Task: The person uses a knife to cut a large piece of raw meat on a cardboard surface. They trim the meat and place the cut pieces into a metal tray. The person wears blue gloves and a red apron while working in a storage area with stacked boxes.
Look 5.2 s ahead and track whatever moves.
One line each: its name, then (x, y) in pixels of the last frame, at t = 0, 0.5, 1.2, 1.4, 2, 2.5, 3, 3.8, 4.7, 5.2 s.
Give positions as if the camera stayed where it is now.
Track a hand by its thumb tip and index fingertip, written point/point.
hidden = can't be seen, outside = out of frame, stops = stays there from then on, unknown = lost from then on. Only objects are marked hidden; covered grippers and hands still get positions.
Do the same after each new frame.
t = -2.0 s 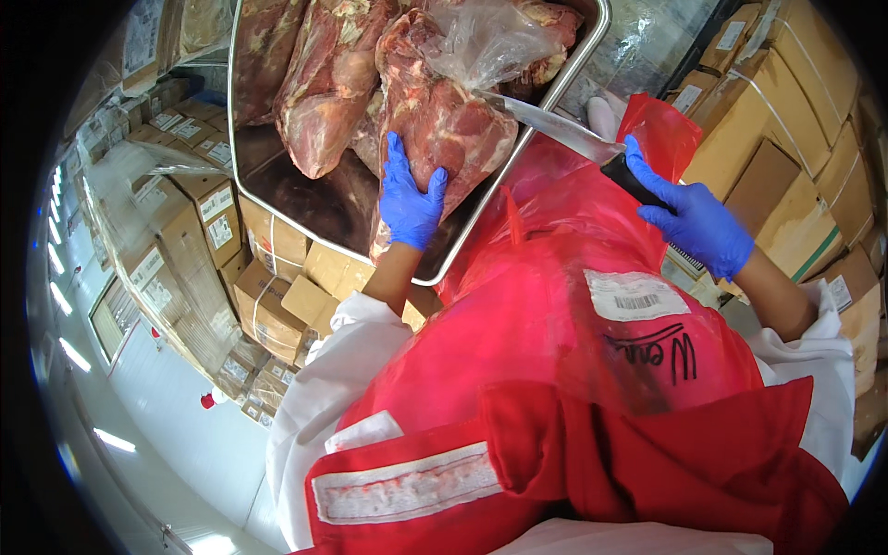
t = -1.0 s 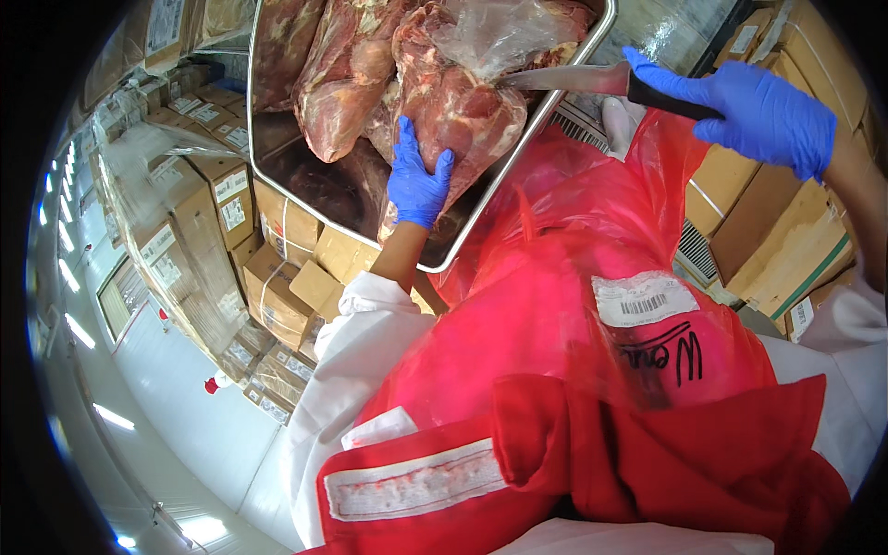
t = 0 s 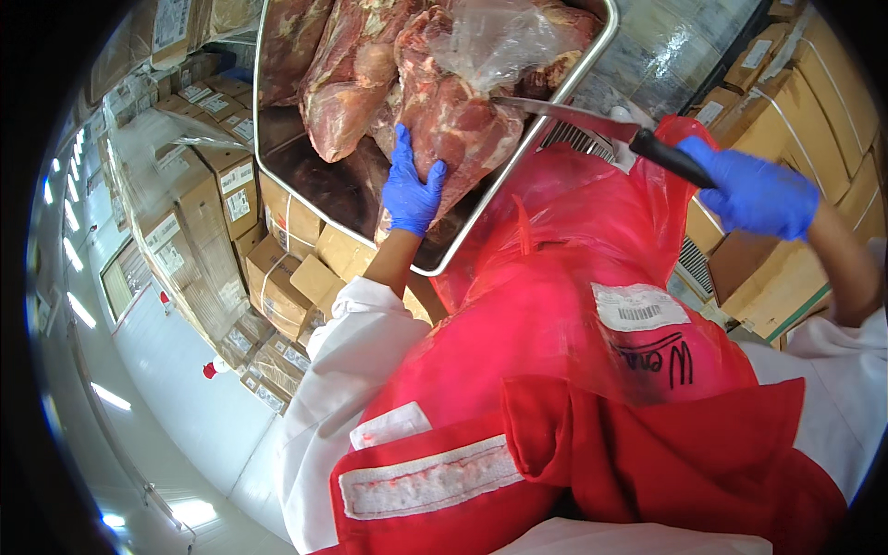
black-handled butcher knife: (617, 132) (580, 159) (612, 144) (584, 159) (573, 161) (603, 129) (574, 167) (590, 150) (567, 160) (598, 148)
right hand: (711, 203)/(692, 171) (631, 220)/(639, 206) (671, 218)/(682, 195) (636, 226)/(649, 210) (615, 233)/(616, 186) (673, 205)/(651, 132) (611, 239)/(608, 179) (647, 230)/(627, 156) (606, 233)/(604, 168) (661, 206)/(632, 132)

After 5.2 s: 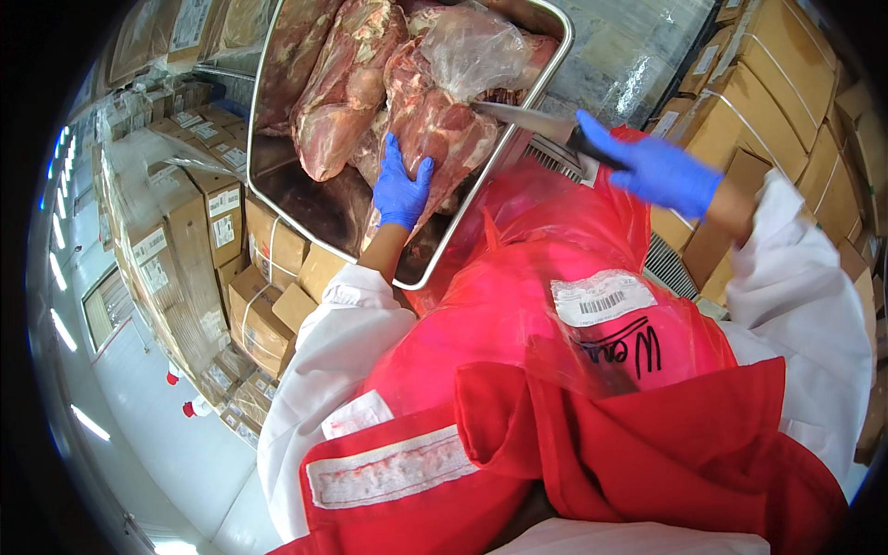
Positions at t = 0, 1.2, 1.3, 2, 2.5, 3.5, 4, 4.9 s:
black-handled butcher knife: (558, 130) (535, 156) (535, 153) (548, 137) (561, 128) (576, 118) (540, 152) (533, 157)
right hand: (619, 175)/(584, 111) (589, 223)/(570, 175) (587, 222)/(569, 172) (615, 189)/(589, 148) (627, 183)/(595, 143) (639, 149)/(632, 130) (588, 196)/(592, 182) (567, 218)/(576, 205)

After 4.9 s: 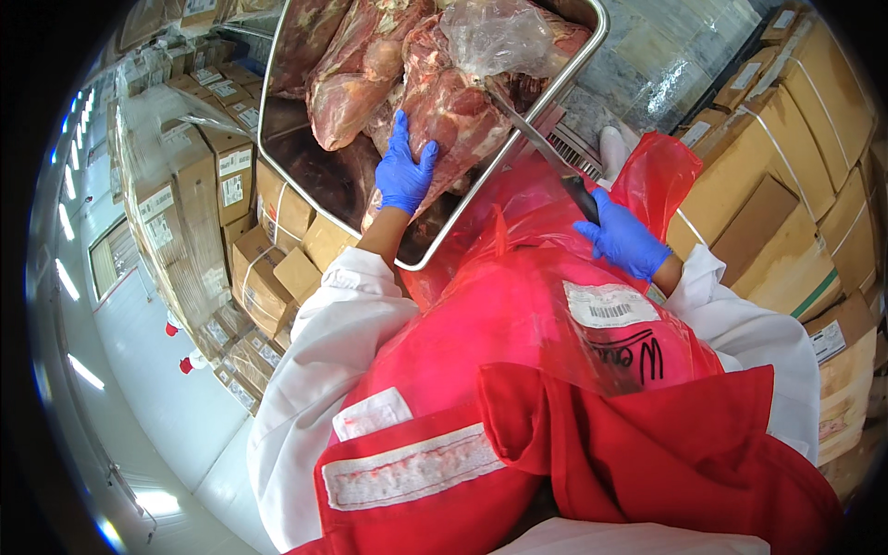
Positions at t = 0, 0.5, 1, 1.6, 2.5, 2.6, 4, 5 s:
black-handled butcher knife: (548, 153) (564, 151) (554, 141) (550, 149) (555, 104) (554, 108) (538, 116) (659, 126)
clear plastic meat wrapper: (497, 37) (497, 37) (516, 52) (503, 40) (505, 37) (504, 35) (506, 22) outside
left hand: (437, 143)/(396, 113) (423, 127)/(383, 93) (496, 53)/(508, 35) (477, 34)/(483, 28) (479, 30)/(488, 19) (481, 30)/(490, 18) (479, 20)/(485, 14) outside
right hand: (576, 222)/(588, 209) (597, 227)/(606, 209) (586, 201)/(591, 178) (577, 209)/(584, 189) (593, 161)/(606, 155) (590, 168)/(603, 161) (561, 177)/(577, 173) (676, 203)/(680, 195)

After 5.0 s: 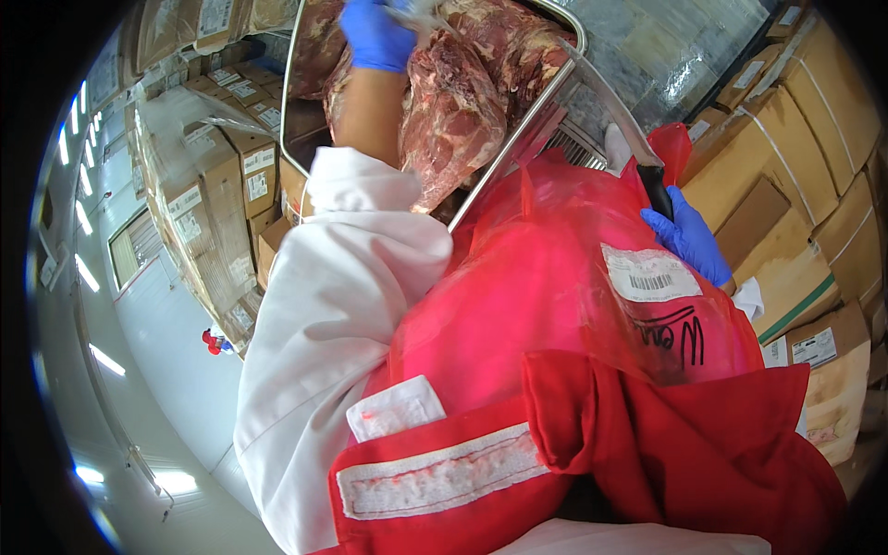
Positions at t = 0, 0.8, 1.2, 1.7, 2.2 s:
black-handled butcher knife: (634, 139) (389, 199) (331, 299) (386, 206) (393, 318)
clear plastic meat wrapper: (416, 12) (179, 390) (208, 436) (287, 414) outside
left hand: outside (195, 401)/(178, 388) (219, 444)/(204, 436) (321, 425)/(311, 420) outside
right hand: (645, 210)/(654, 202) (492, 244)/(485, 212) (397, 340)/(399, 318) (469, 226)/(476, 215) (437, 316)/(441, 306)

